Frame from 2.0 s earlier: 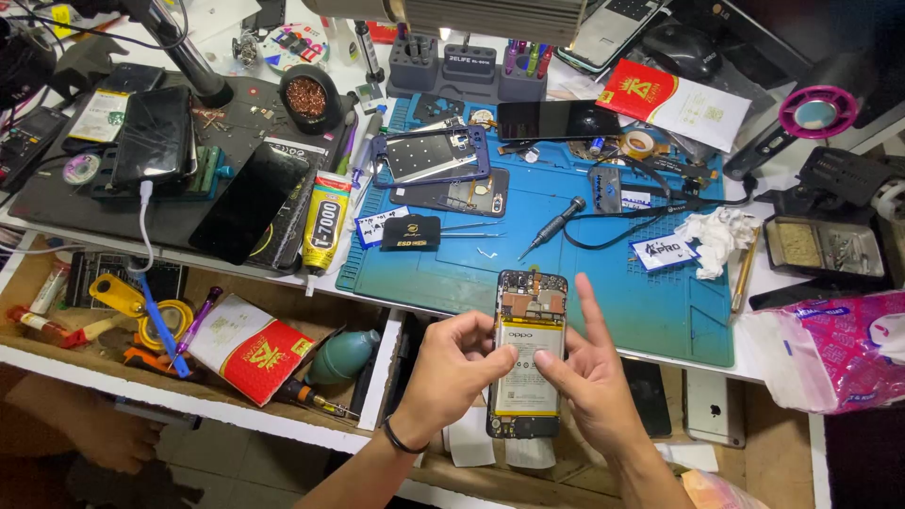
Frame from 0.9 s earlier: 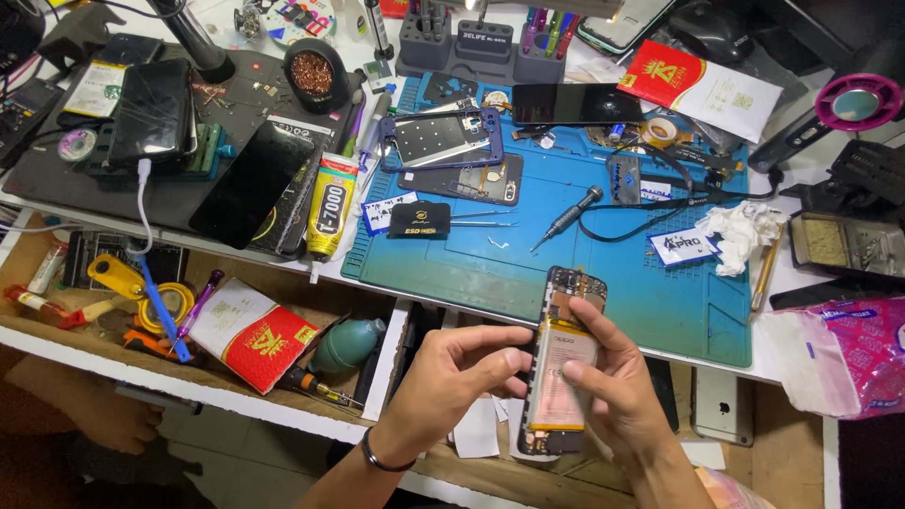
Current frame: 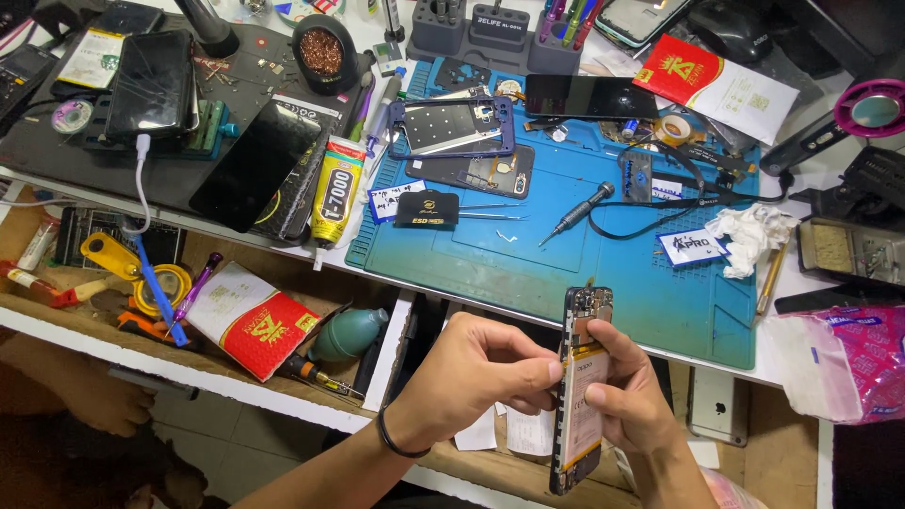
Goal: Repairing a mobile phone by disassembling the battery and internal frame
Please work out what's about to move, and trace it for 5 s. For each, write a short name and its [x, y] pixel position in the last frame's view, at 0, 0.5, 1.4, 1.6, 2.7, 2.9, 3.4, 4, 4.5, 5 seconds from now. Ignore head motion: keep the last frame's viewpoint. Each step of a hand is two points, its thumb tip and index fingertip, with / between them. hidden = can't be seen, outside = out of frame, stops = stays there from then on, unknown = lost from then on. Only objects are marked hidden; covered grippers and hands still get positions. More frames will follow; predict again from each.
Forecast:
opened Oppo phone with exposed battery: [583, 389] [581, 390] [602, 404] [596, 403] [593, 404] [592, 403] [593, 404] [614, 401] [586, 404] [586, 404]
left hand: [560, 366]/[559, 376] [557, 368]/[556, 377] [589, 378]/[588, 391] [581, 381]/[580, 394] [578, 380]/[577, 388] [580, 384]/[573, 388] [579, 379]/[579, 389] [598, 377]/[607, 391] [569, 386]/[570, 396] [568, 387]/[565, 398]
right hand: [592, 392]/[592, 326] [589, 393]/[590, 328] [614, 401]/[617, 335] [606, 404]/[609, 338] [603, 401]/[604, 336] [601, 403]/[604, 337] [607, 397]/[604, 333] [615, 397]/[625, 331] [597, 405]/[599, 342] [595, 408]/[594, 344]

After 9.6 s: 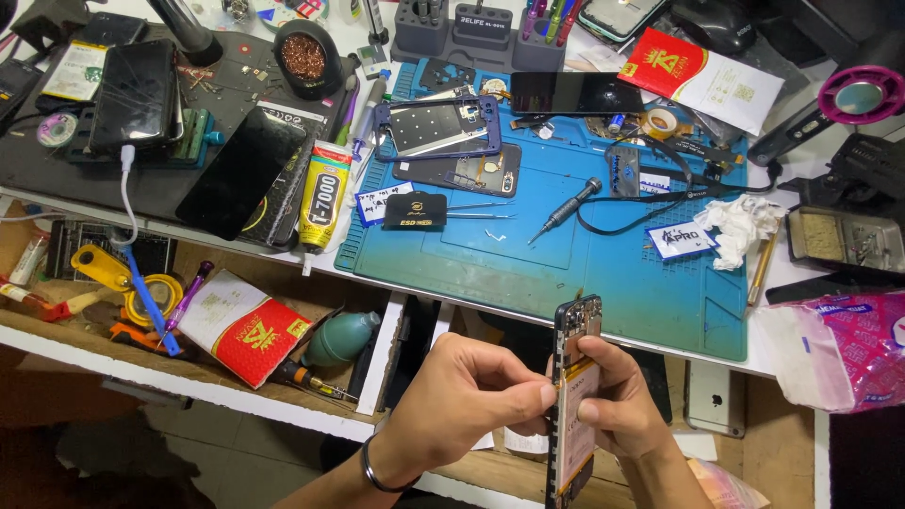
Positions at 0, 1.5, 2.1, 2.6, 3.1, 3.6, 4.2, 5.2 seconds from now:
opened Oppo phone with exposed battery: [574, 403] [680, 379] [543, 370] [507, 402] [514, 416] [519, 421] [523, 418] [542, 381]
left hand: [553, 390]/[551, 401] [504, 374]/[525, 366] [503, 376]/[513, 338] [484, 325]/[487, 332] [495, 355]/[489, 358] [498, 360]/[493, 363] [504, 351]/[499, 353] [533, 328]/[541, 317]
right hand: [583, 408]/[584, 343] [682, 380]/[691, 367] [550, 383]/[554, 328] [505, 418]/[476, 373] [512, 429]/[478, 389] [514, 435]/[483, 390] [522, 431]/[486, 377] [534, 385]/[530, 319]

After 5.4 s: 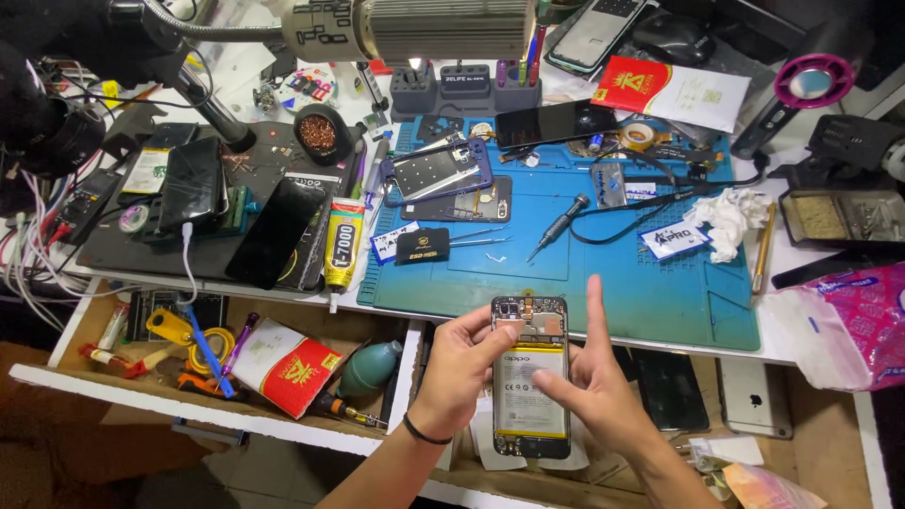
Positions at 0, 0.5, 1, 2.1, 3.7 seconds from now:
opened Oppo phone with exposed battery: [530, 378] [541, 381] [552, 369] [587, 339] [588, 339]
blue plastic phone frame: [437, 171] [437, 171] [437, 171] [444, 170] [500, 157]
left hand: [518, 326]/[527, 323] [534, 333]/[547, 325] [551, 316]/[540, 284] [432, 204]/[451, 125] [487, 176]/[482, 122]
right hand: [538, 373]/[599, 281] [565, 333]/[540, 321] [582, 324]/[563, 314] [633, 305]/[616, 303] [633, 306]/[614, 301]

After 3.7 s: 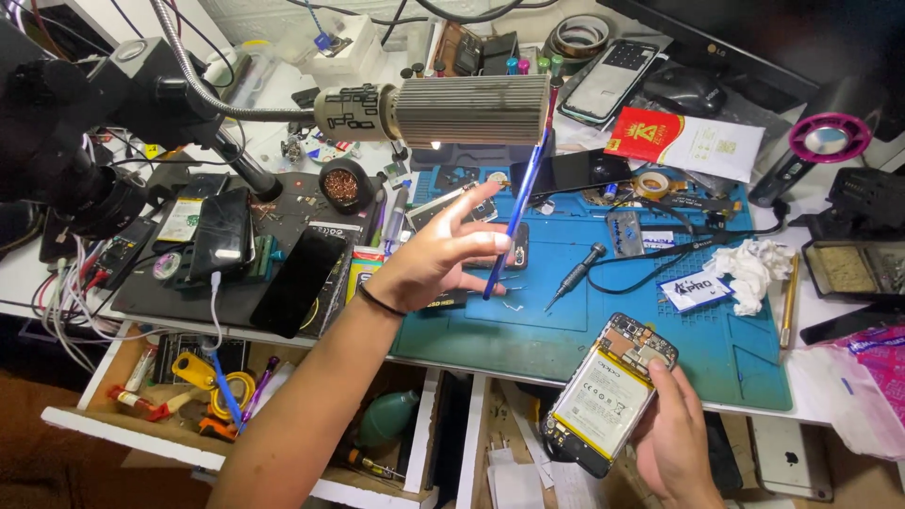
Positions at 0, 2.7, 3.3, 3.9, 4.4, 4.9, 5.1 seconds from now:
blue plastic phone frame: [516, 212] [501, 230] [561, 374] [602, 377] [570, 359] [600, 369] [614, 376]
left hand: [506, 243]/[499, 184] [488, 241]/[496, 254] [550, 405]/[522, 326] [594, 433]/[537, 318] [569, 396]/[507, 308] [594, 422]/[535, 313] [607, 432]/[547, 319]

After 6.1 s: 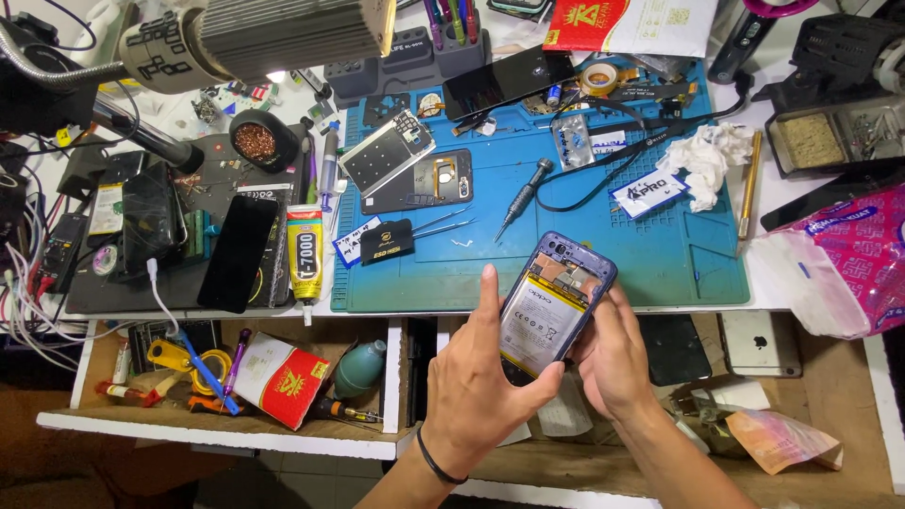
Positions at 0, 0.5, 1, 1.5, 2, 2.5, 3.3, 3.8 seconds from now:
opened Oppo phone with exposed battery: [553, 308] [550, 310] [547, 312] [541, 325] [529, 343] [517, 359] [515, 370] [514, 374]
blue plastic phone frame: [553, 307] [550, 310] [547, 312] [541, 325] [529, 343] [517, 359] [515, 370] [514, 374]
left hand: [554, 366]/[482, 268] [556, 364]/[487, 274] [557, 362]/[488, 280] [494, 324]/[441, 261] [489, 327]/[488, 290] [478, 313]/[487, 284] [470, 308]/[481, 308] [472, 315]/[481, 304]
right hand: [594, 289]/[573, 269] [609, 293]/[569, 268] [581, 304]/[564, 268] [578, 307]/[561, 279] [536, 329]/[543, 293] [524, 345]/[526, 302] [540, 331]/[525, 307] [546, 317]/[515, 312]

